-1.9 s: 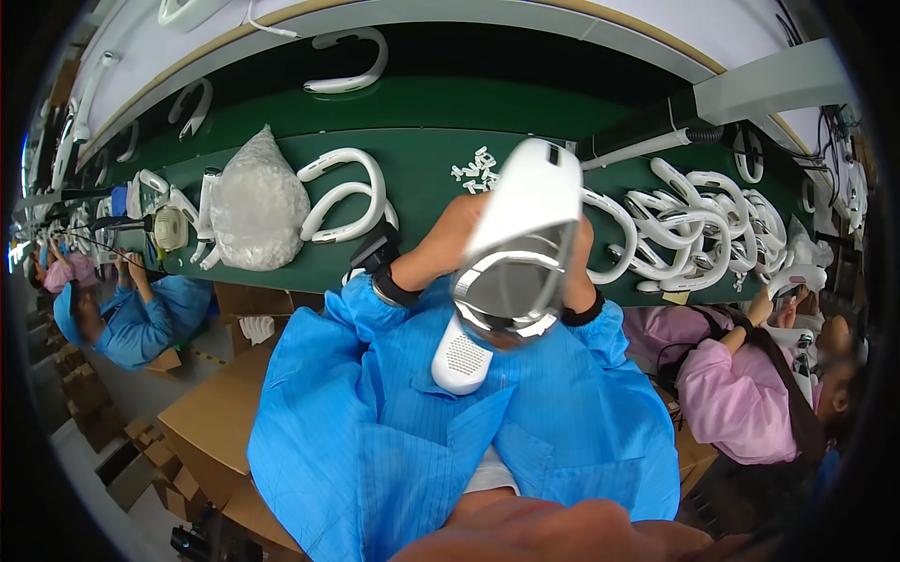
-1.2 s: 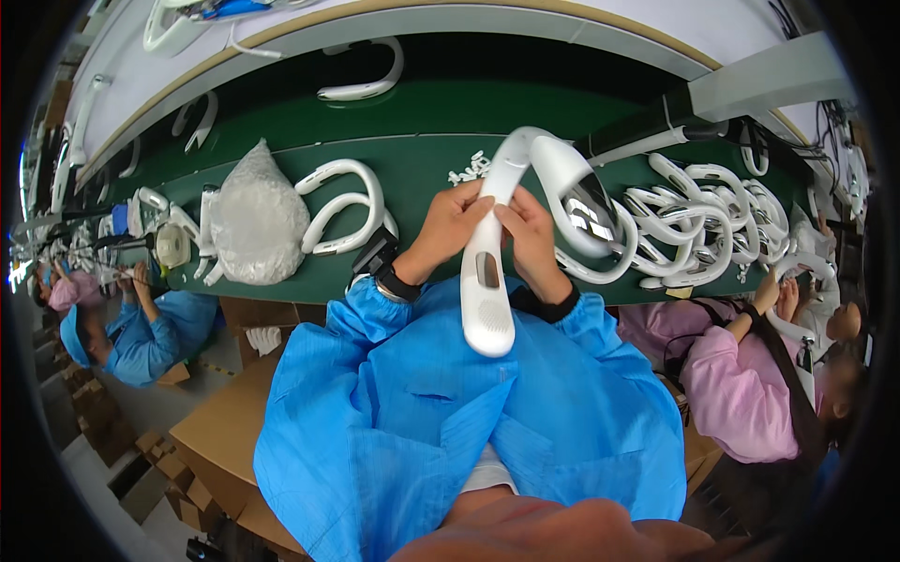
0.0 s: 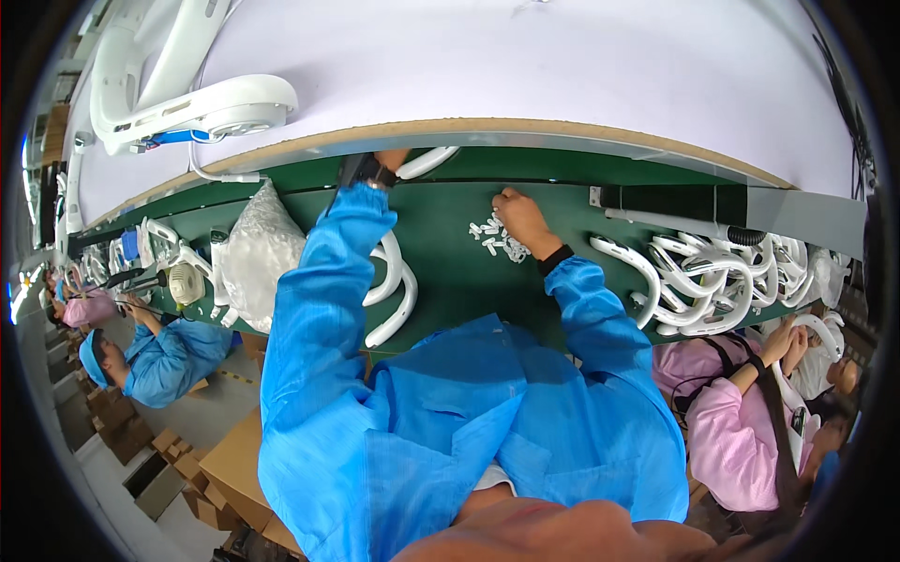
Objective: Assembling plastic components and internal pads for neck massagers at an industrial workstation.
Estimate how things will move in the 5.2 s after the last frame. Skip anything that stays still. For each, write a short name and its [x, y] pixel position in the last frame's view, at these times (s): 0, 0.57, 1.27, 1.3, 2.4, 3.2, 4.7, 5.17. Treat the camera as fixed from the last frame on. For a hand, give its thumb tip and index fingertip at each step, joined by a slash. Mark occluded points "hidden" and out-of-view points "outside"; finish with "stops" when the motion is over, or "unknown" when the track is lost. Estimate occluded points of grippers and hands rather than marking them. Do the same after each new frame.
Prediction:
white U-shaped neck massager: [426, 162] [452, 139] [474, 231] [473, 232] [474, 340] [462, 386] [491, 378] [502, 381]
left hand: [436, 129]/[427, 117] [410, 109]/[403, 101] [467, 222]/[491, 228] [468, 224]/[490, 228] [486, 281]/[501, 249] [485, 271]/[500, 255] [515, 288]/[519, 262] [517, 296]/[526, 274]
right hand: [501, 215]/[498, 209] [534, 210]/[531, 209] [534, 236]/[524, 236] [532, 237]/[522, 237] [497, 264]/[500, 263] [520, 293]/[510, 281] [531, 297]/[534, 272] [535, 298]/[539, 266]

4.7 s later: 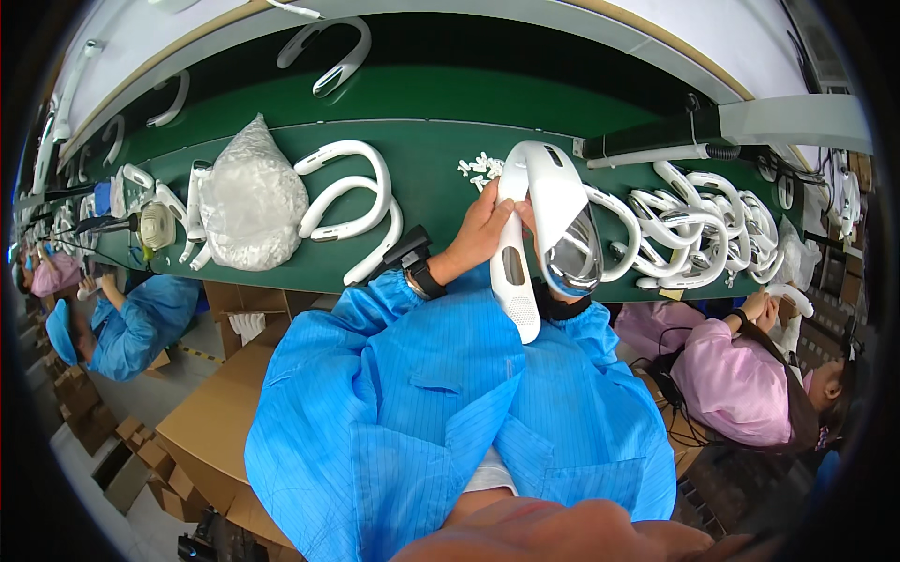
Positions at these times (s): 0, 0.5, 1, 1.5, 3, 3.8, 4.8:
white U-shaped neck massager: [537, 190] [549, 195] [568, 193] [519, 176] [488, 145] [570, 96] [635, 100]
white U-shaped neck massager: [337, 53] [337, 53] [337, 53] [337, 53] [337, 53] [337, 53] [494, 42]
left hand: [511, 205]/[515, 184] [514, 212]/[522, 193] [530, 216]/[539, 200] [519, 200]/[534, 193] [494, 168]/[504, 159] outside [398, 129]/[394, 105]
right hand: [527, 216]/[529, 194] [530, 220]/[532, 192] [544, 219]/[549, 193] [541, 201]/[531, 181] [497, 170]/[487, 151] [568, 112]/[568, 112] [519, 92]/[541, 75]

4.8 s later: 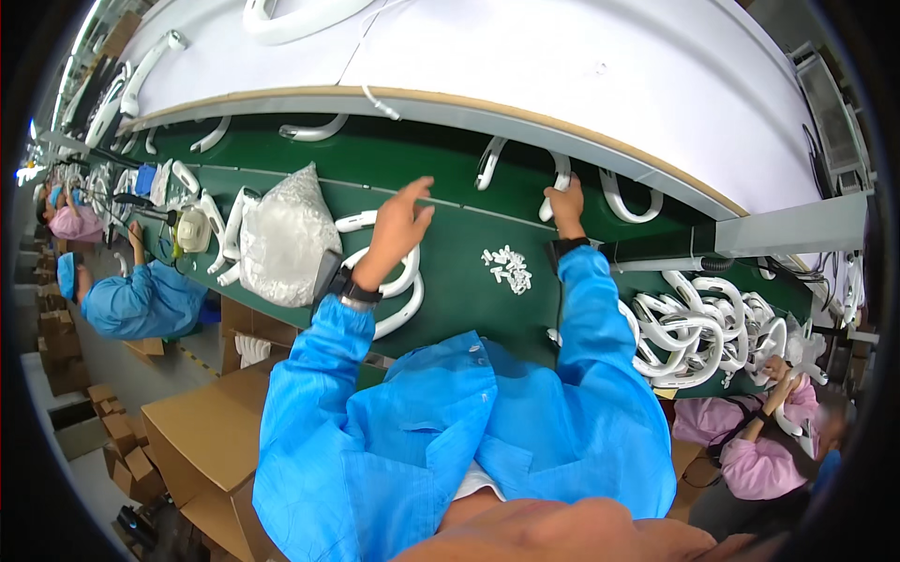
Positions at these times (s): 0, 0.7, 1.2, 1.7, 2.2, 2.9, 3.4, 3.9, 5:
white U-shaped neck massager: [527, 157] [460, 279] [421, 311] [435, 322] [467, 337] [444, 411] [470, 378] [485, 372] [481, 360]
left hand: [435, 215]/[435, 192] [481, 242]/[494, 201] [416, 273]/[413, 244] [418, 315]/[409, 290] [447, 320]/[438, 307] [491, 317]/[483, 294] [486, 348]/[481, 311] [481, 358]/[475, 320] [459, 380]/[453, 358]
right hand: [548, 192]/[571, 177] [544, 266]/[531, 226] [520, 253]/[526, 244] [520, 256]/[519, 257] [508, 329]/[505, 327] [493, 342]/[483, 336] [486, 335]/[478, 331] [482, 338]/[477, 333] [477, 363]/[478, 350]

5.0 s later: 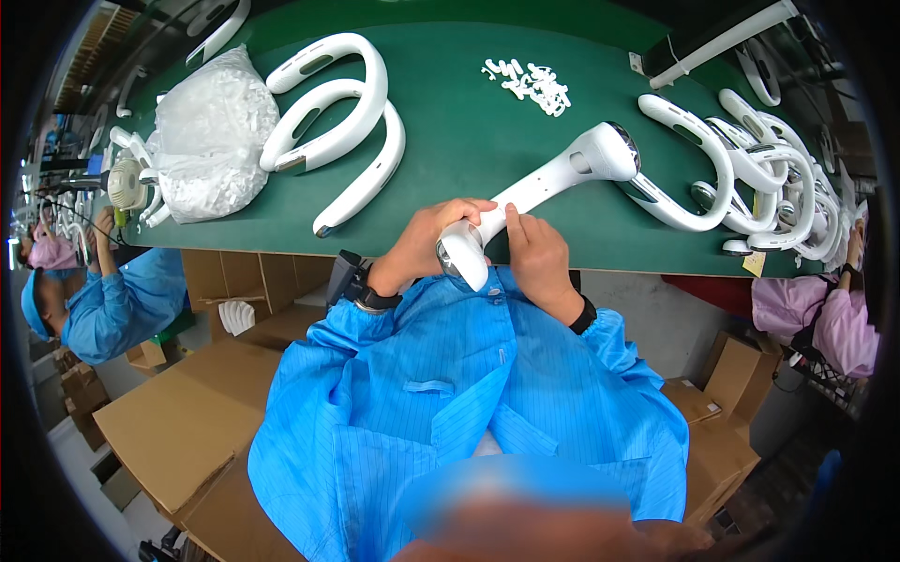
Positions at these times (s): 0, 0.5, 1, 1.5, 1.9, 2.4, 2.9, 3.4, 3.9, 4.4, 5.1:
white U-shaped neck massager: [527, 194] [531, 190] [532, 189] [527, 192] [523, 196] [524, 196] [583, 193] [568, 217] [509, 219] [497, 218] [474, 206]
left hand: [490, 267]/[474, 226] [491, 261]/[474, 225] [488, 254]/[472, 217] [486, 256]/[472, 218] [478, 260]/[486, 225] [482, 264]/[487, 233] [491, 252]/[500, 218] [521, 228]/[530, 206] [522, 249]/[518, 228] [535, 262]/[548, 230] [535, 260]/[542, 227]
right hand: [514, 238]/[512, 212] [514, 224]/[509, 212] [511, 216]/[504, 207] [509, 225]/[505, 212] [513, 231]/[504, 217] [534, 231]/[530, 203] [537, 231]/[531, 217] [539, 231]/[543, 209] [538, 252]/[543, 195] [541, 259]/[551, 203] [525, 276]/[555, 193]

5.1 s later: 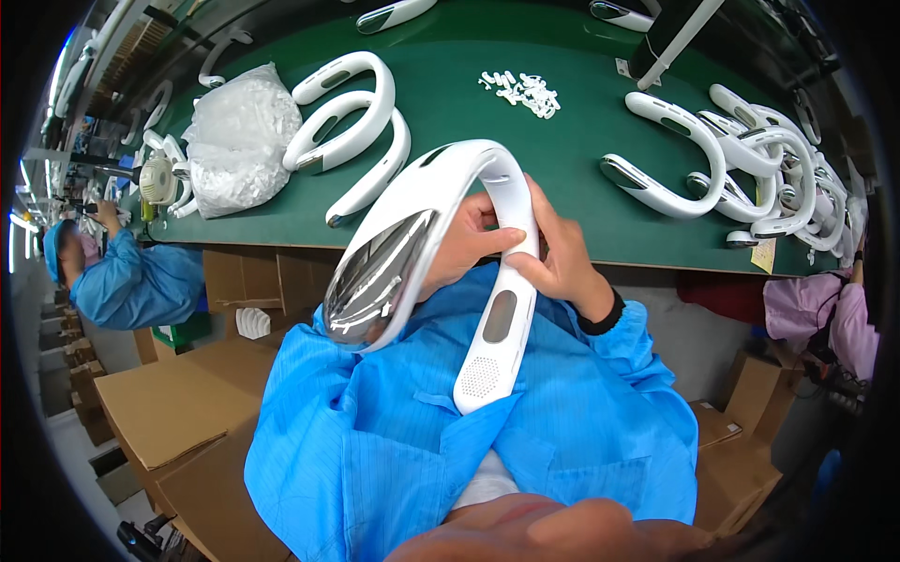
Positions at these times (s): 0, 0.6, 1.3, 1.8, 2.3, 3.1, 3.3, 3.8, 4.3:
white U-shaped neck massager: [464, 190] [473, 183] [569, 167] [567, 162] [567, 154] [567, 118] [539, 107] [510, 133] [517, 139]
left hand: [523, 240]/[530, 212] [526, 226]/[534, 201] [523, 252]/[516, 181] [520, 242]/[508, 177] [517, 212]/[501, 154] [513, 175]/[502, 134] [491, 163]/[484, 132] [497, 178]/[505, 153] [502, 174]/[516, 164]
right hand: [513, 254]/[535, 173] [506, 238]/[524, 169] [515, 237]/[526, 216] [501, 226]/[525, 217] [514, 208]/[515, 194] [538, 162]/[528, 155] [525, 165]/[518, 164] [518, 167]/[515, 166] [520, 176]/[517, 176]

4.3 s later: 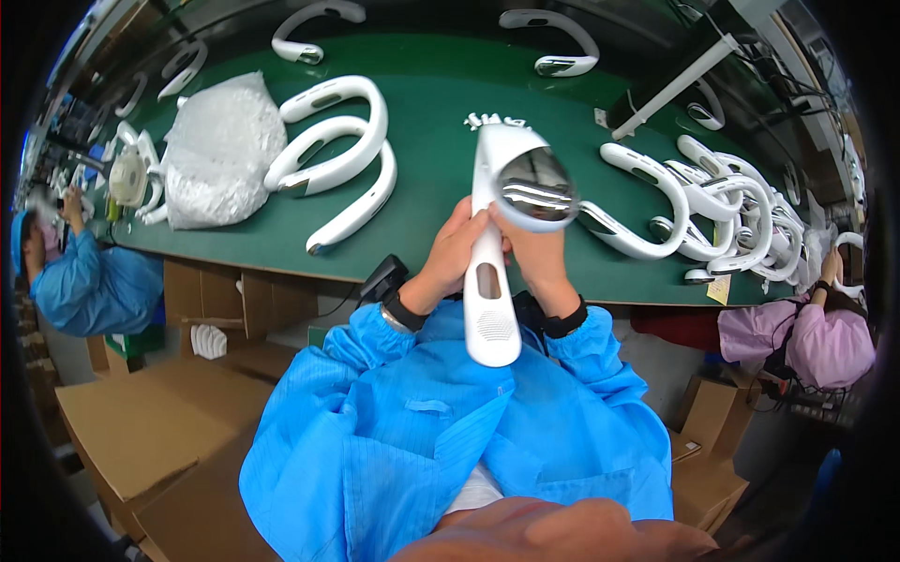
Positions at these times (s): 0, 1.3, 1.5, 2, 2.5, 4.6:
white U-shaped neck massager: [503, 183] [402, 76] [350, 95] [268, 62] [318, 59] [486, 95]
white U-shaped neck massager: [707, 104] [733, 123] [748, 113] outside outside outside
left hand: [488, 216]/[499, 206] [442, 112]/[457, 118] [383, 128]/[397, 130] [293, 84]/[321, 89] [342, 88]/[372, 101] [508, 92]/[506, 85]
right hand: [503, 218]/[500, 218] [723, 131]/[723, 126] [761, 171]/[767, 166] [452, 199]/[464, 183] [510, 68]/[522, 54] [535, 57]/[536, 43]

